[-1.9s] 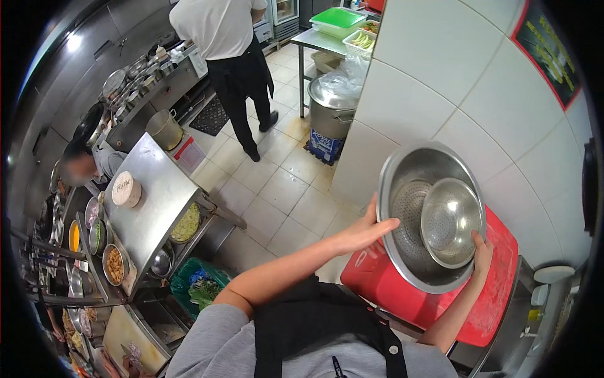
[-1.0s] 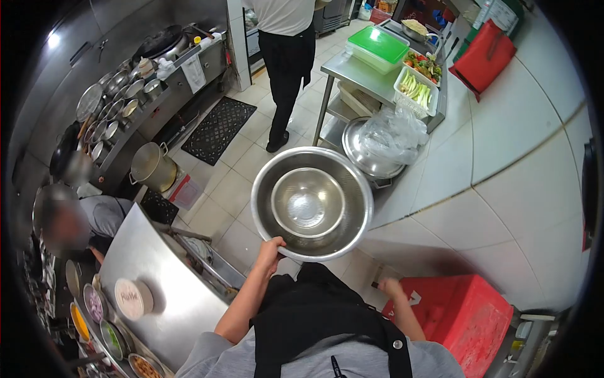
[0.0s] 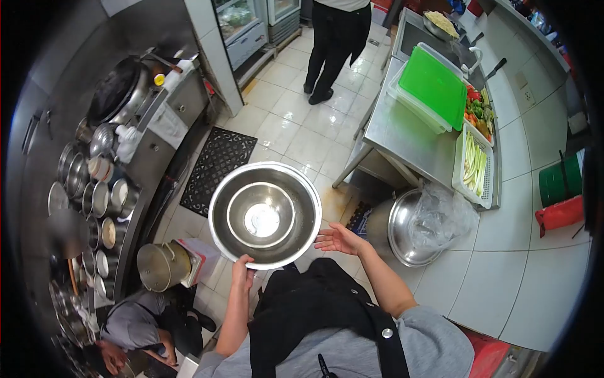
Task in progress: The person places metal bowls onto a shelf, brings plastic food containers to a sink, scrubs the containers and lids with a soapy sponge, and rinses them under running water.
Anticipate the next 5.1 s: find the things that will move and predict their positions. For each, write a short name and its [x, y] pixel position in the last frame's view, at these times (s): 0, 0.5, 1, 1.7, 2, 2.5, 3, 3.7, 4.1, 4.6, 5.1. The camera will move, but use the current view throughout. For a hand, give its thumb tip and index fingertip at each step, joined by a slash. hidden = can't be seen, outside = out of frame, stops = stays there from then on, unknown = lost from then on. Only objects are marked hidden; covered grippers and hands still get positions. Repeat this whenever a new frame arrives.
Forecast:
nested metal bowls: [265, 215] [287, 126] [317, 121] [360, 138] [370, 102] [370, 102] [370, 102] [370, 102] [370, 102] hidden hidden
green plastic lid: [434, 87] [434, 87] [434, 87] [434, 87] [434, 87] [434, 87] [434, 87] [418, 95] [417, 93] [407, 87] [355, 150]
clear plastic container lid: [422, 92] [422, 92] [422, 92] [422, 92] [422, 92] [422, 92] [422, 92] [424, 79] [426, 76] [421, 73] [393, 137]
translucent flat plastic lid: [396, 90] [396, 90] [396, 90] [396, 90] [396, 90] [396, 90] [396, 90] [391, 70] [388, 76] hidden hidden
left hand: [250, 256]/[252, 253] [257, 164]/[254, 158] [256, 154]/[250, 151] [246, 162]/[245, 164] [265, 118]/[265, 119] [315, 59]/[315, 62] [431, 40]/[432, 46] [416, 54]/[415, 65] [424, 55]/[422, 66] [413, 59]/[409, 73] [391, 112]/[389, 134]
right hand: [329, 223]/[315, 232] [306, 173]/[304, 176] [310, 153]/[313, 155] [351, 151]/[346, 152] [322, 127]/[320, 129] [361, 79]/[358, 80] [388, 88]/[392, 99] [379, 103]/[382, 109] [396, 101]/[395, 114] [384, 91]/[383, 102] [299, 145]/[300, 160]

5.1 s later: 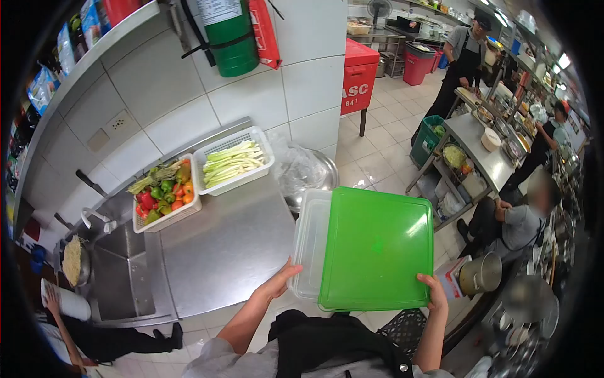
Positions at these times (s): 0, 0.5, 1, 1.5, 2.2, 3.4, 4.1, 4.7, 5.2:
green plastic lid: [377, 249] [411, 166] [438, 107] [420, 73] [411, 49] [343, 25] [302, 21] [294, 43] [291, 39]
clear plastic container lid: [312, 245] [384, 143] [419, 75] [409, 46] [399, 25] [345, 6] [305, 5] [289, 23] [287, 16]
translucent flat plastic lid: hidden hidden hidden hidden hidden hidden [311, 17] [295, 39] [294, 33]
left hand: [296, 265]/[298, 254] [368, 180]/[353, 181] [405, 111]/[399, 118] [395, 76]/[388, 83] [394, 47]/[390, 54] [338, 29]/[337, 33] [293, 19]/[292, 23] [282, 40]/[279, 46] [284, 41]/[280, 47]
right hand: [420, 274]/[415, 269] [443, 181]/[437, 183] [463, 120]/[459, 123] [440, 78]/[437, 81] [426, 52]/[424, 54] [351, 25]/[349, 27] [312, 25]/[310, 27] [301, 48]/[301, 52] [300, 37]/[299, 40]

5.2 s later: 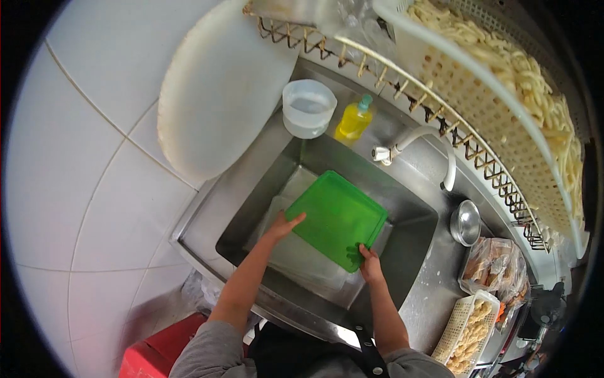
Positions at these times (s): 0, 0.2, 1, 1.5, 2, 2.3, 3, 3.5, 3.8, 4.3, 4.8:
green plastic lid: [337, 219] [315, 216] [329, 240] [363, 277] [377, 278] [382, 301] [357, 276] [349, 264] [371, 281] [366, 292] [355, 267]
soapy sponge: hidden hidden [335, 188] [339, 251] [350, 280] [401, 242] [373, 249] [386, 270] [345, 273] [382, 233] [358, 293]
left hand: [299, 213]/[283, 207] [281, 221]/[278, 212] [299, 268]/[301, 237] [321, 310]/[325, 270] [326, 313]/[334, 275] [332, 334]/[347, 295] [313, 317]/[316, 281] [307, 300]/[308, 276] [324, 311]/[327, 283] [315, 321]/[323, 291] [331, 276]/[330, 251]
right hand: [363, 241]/[357, 240] [356, 229]/[365, 221] [334, 188]/[344, 185] [346, 250]/[352, 239] [348, 285]/[355, 274] [394, 243]/[401, 236] [363, 255]/[372, 243] [381, 276]/[393, 265] [354, 277]/[363, 262] [381, 238]/[388, 226] [356, 298]/[362, 287]

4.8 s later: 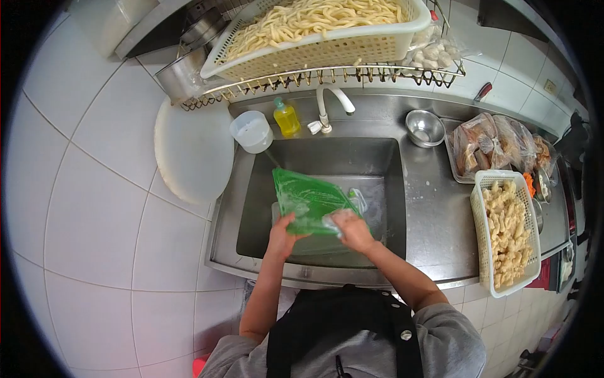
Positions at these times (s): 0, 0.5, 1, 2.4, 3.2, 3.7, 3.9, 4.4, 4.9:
green plastic lid: [313, 202] [321, 199] [311, 197] [324, 207] [313, 213] [302, 192] [304, 192] [314, 201] [322, 193]
soapy sponge: [333, 223] [369, 179] [317, 202] [298, 214] [336, 169] [342, 195] [343, 194] [351, 156] [333, 200]
left hand: [293, 214]/[290, 201] [280, 208]/[288, 207] [282, 213]/[288, 207] [300, 233]/[299, 212] [293, 244]/[293, 219] [263, 210]/[280, 198] [265, 212]/[281, 200] [274, 218]/[285, 206] [279, 207]/[290, 197]
right hand: [335, 229]/[332, 217] [362, 177]/[367, 179] [317, 205]/[312, 197] [295, 220]/[288, 212] [327, 169]/[328, 161] [341, 200]/[340, 184] [340, 202]/[338, 187] [349, 159]/[352, 145] [333, 204]/[329, 189]

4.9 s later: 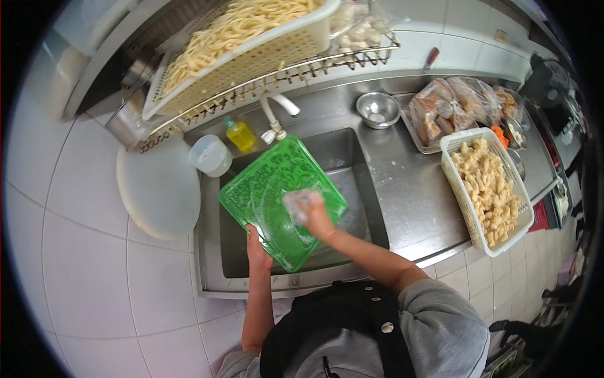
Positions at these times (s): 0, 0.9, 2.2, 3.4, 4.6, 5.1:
green plastic lid: [282, 202] [392, 195] [397, 195] stops
clear plastic container lid: hidden [300, 227] [272, 208] [287, 229] [263, 230] [265, 216]
soapy sponge: [297, 205] [384, 189] [276, 216] [266, 187] [250, 170] [285, 155]
left hand: [246, 225]/[256, 213] [313, 213]/[302, 208] [276, 249]/[249, 225] [278, 269]/[261, 239] [247, 201]/[239, 209] [225, 215]/[227, 218]
right hand: [299, 208]/[291, 196] [384, 192]/[380, 182] [280, 217]/[270, 207] [259, 191]/[257, 178] [236, 178]/[248, 168] [272, 150]/[280, 151]

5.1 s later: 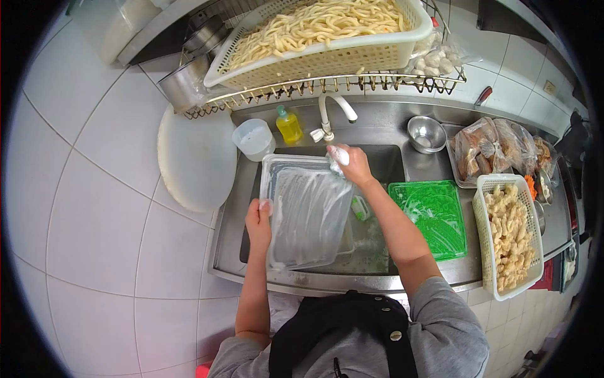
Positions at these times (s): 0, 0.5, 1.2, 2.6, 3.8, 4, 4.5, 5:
clear plastic container lid: [304, 211] [307, 190] [329, 205] [308, 221] [318, 215] [321, 207] [320, 217] [323, 227]
soapy sponge: [338, 157] [293, 193] [299, 162] [351, 170] [344, 166] [324, 185] [364, 162] [366, 182]
left hand: [265, 200]/[265, 203] [260, 191]/[264, 180] [284, 207]/[287, 195] [250, 229]/[257, 240] [297, 241]/[275, 205] [300, 236]/[280, 199] [292, 247]/[276, 208] [292, 245]/[280, 215]
right hand: [327, 149]/[333, 151] [293, 196]/[286, 183] [292, 167]/[290, 159] [344, 164]/[351, 164] [340, 171]/[331, 159] [322, 188]/[312, 175] [361, 160]/[358, 151] [366, 173]/[367, 169]

